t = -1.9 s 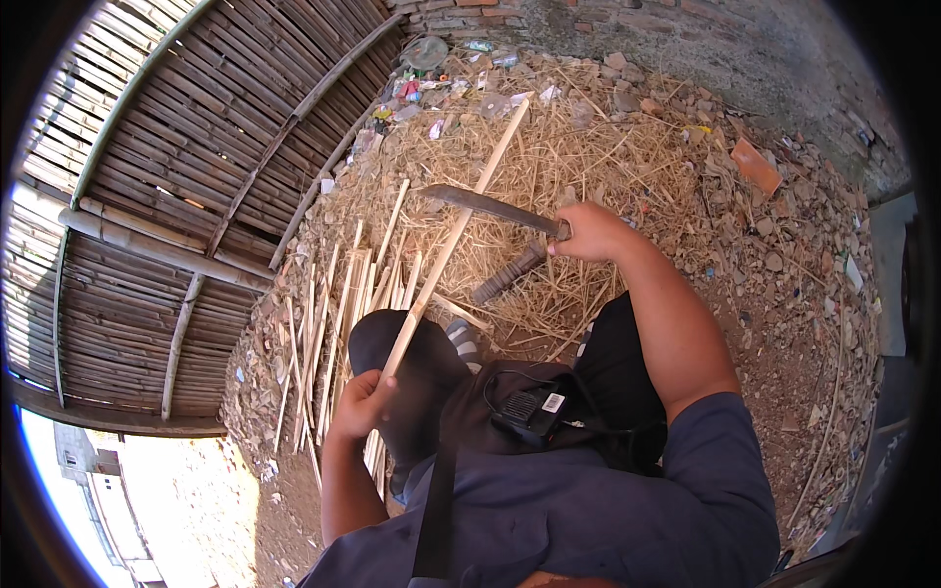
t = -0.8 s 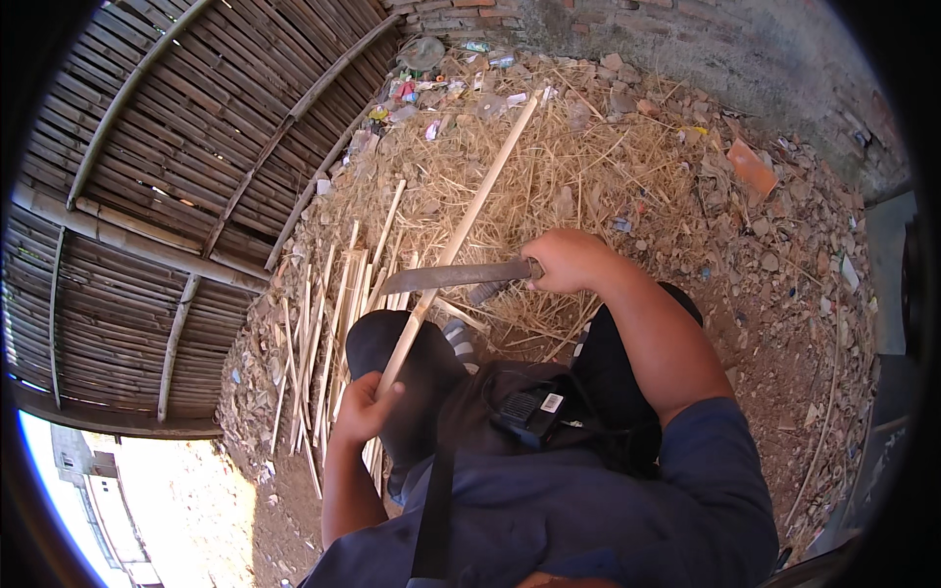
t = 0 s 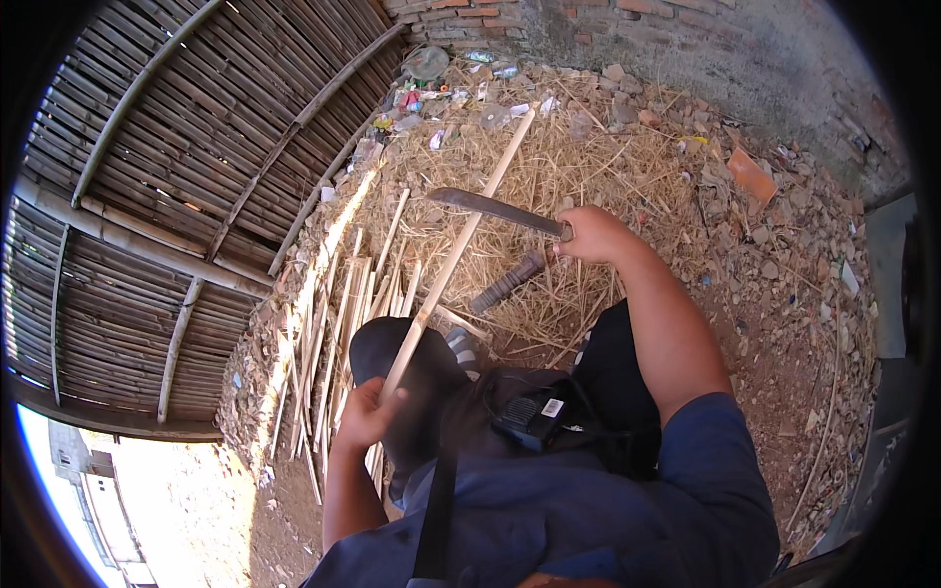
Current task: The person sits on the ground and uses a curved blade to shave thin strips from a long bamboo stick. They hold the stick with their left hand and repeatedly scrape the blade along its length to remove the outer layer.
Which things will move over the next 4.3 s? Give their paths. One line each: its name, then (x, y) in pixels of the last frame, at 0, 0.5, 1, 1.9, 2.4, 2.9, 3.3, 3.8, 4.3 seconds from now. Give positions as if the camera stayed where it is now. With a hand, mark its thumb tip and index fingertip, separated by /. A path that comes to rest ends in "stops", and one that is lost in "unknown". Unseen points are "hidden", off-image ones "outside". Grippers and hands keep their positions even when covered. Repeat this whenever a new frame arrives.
curved machete blade: (506, 212) (486, 253) stops
right hand: (558, 255)/(561, 238) (549, 277)/(552, 261) stops

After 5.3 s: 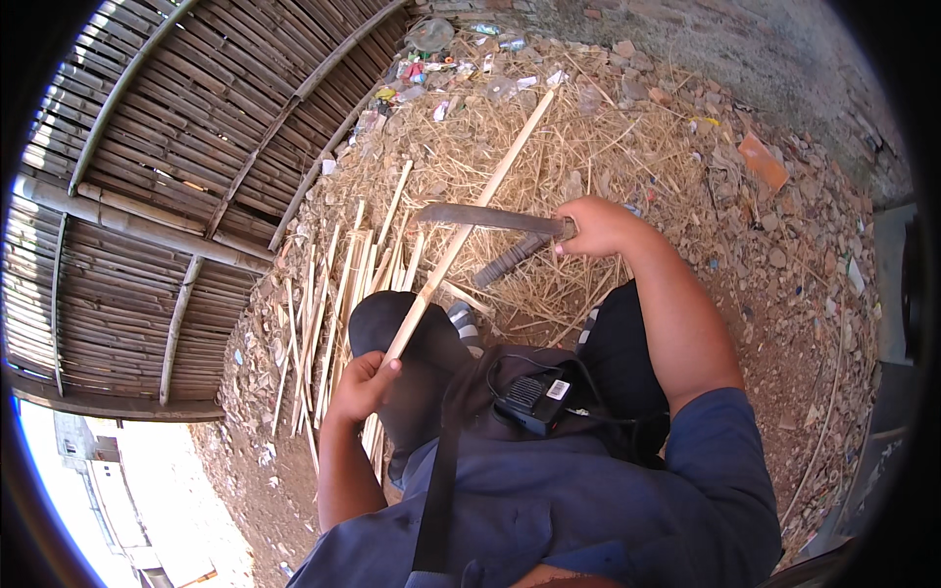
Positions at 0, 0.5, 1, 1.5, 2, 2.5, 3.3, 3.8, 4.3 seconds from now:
curved machete blade: (500, 219) (512, 193) (516, 186) (503, 203) (488, 230) (513, 200) stops
right hand: (561, 252)/(563, 234) (569, 234)/(570, 216) (571, 230)/(574, 214) (565, 239)/(571, 224) (558, 254)/(559, 236) (570, 242)/(575, 222) stops

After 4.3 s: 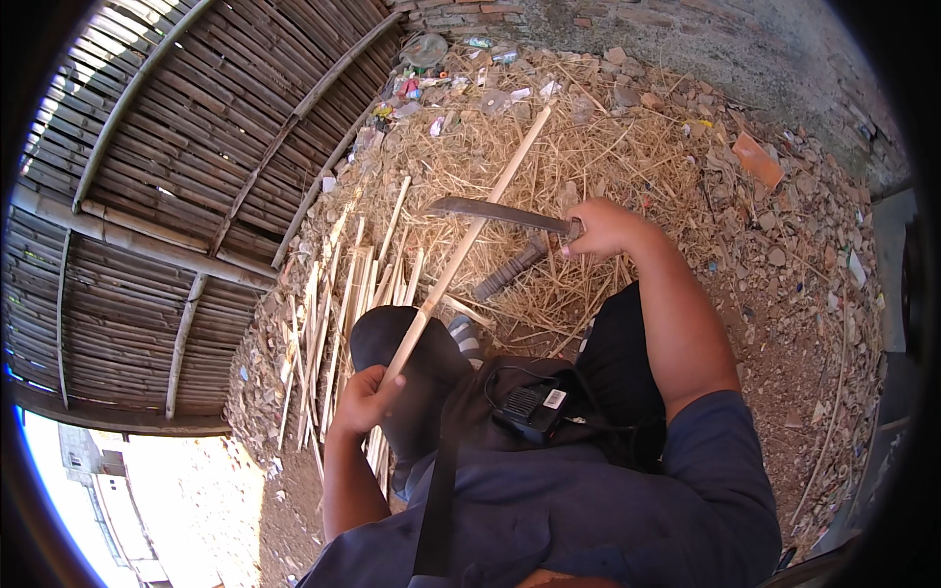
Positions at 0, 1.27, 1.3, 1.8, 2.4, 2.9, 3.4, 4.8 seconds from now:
long bamboo strip: (465, 244) (462, 243) (462, 245) (460, 242) (462, 243) (462, 242) (461, 243) (455, 228)
curved machete blade: (510, 215) (489, 242) (485, 251) (508, 210) (510, 207) (502, 219) (502, 219) (511, 193)
right hand: (570, 254)/(573, 235) (556, 267)/(558, 248) (554, 272)/(556, 253) (565, 249)/(567, 230) (565, 248)/(569, 226) (562, 254)/(562, 234) (562, 255)/(565, 237) (570, 237)/(573, 219)

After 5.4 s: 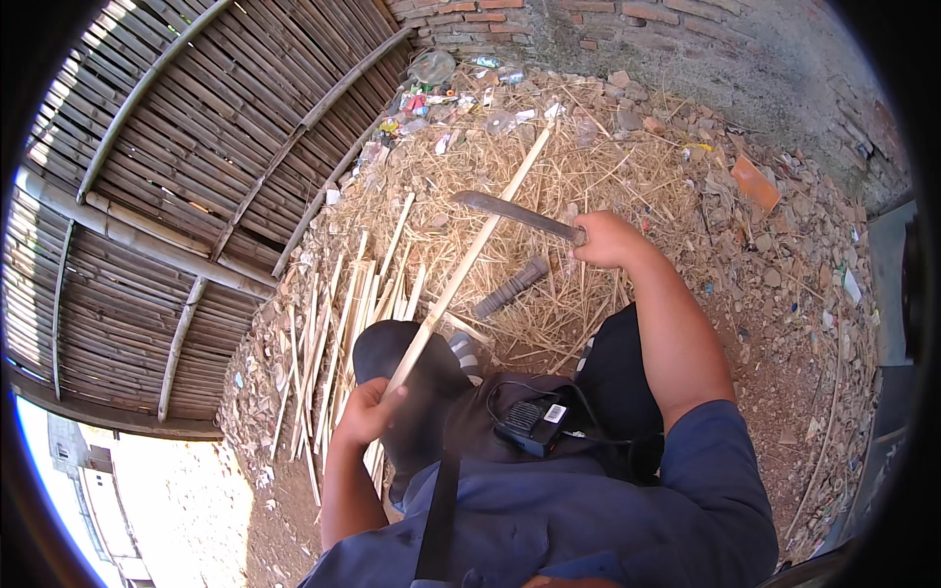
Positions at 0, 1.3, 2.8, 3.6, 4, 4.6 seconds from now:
curved machete blade: (523, 215) (500, 251) (498, 252) (500, 252) (499, 252) (518, 219)
right hand: (572, 259)/(575, 240) (559, 282)/(559, 262) (556, 284)/(558, 263) (554, 286)/(557, 264) (556, 283)/(558, 263) (574, 263)/(572, 246)

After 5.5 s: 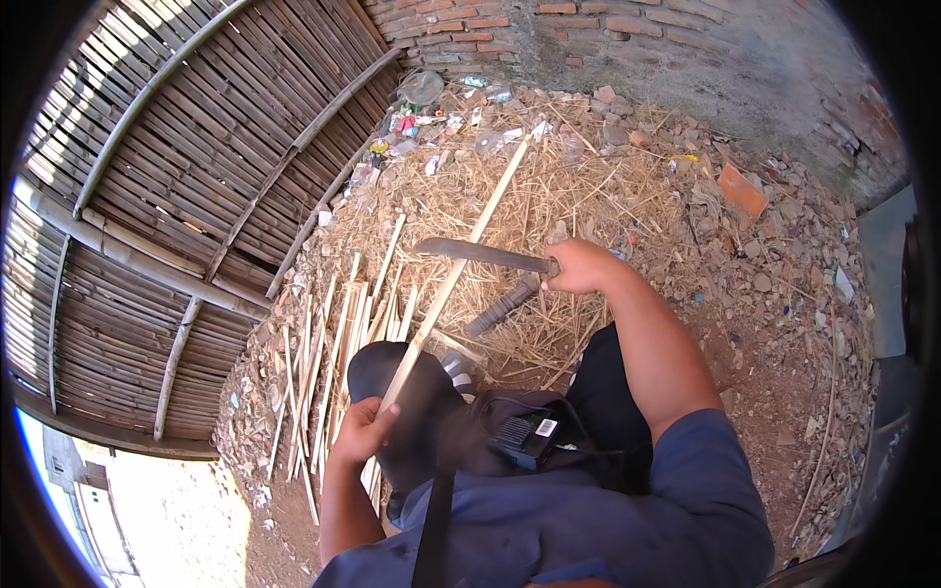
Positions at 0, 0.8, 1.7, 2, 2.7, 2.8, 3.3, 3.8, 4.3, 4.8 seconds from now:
curved machete blade: (493, 256) (505, 243) (480, 283) (499, 256) (494, 261) (493, 262) stops
right hand: (546, 290)/(555, 270) (554, 283)/(560, 266) (543, 307)/(543, 288) (552, 290)/(554, 270) stops

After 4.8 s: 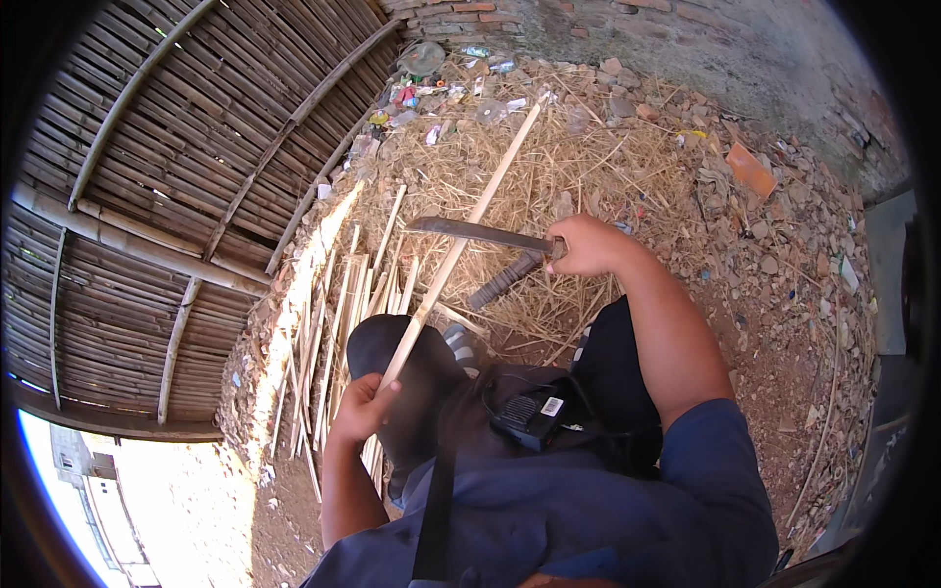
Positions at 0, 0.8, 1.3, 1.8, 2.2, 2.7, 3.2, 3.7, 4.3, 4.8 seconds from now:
curved machete blade: (491, 235) (523, 184) (505, 204) (481, 247) (500, 219) (519, 197) (498, 225) (503, 217) stops
right hand: (557, 269)/(558, 247) (567, 238)/(577, 224) (556, 250)/(563, 231) (546, 271)/(550, 252) (555, 259)/(562, 239) (568, 247)/(575, 232) (557, 261)/(560, 247) (559, 259)/(564, 238) stops

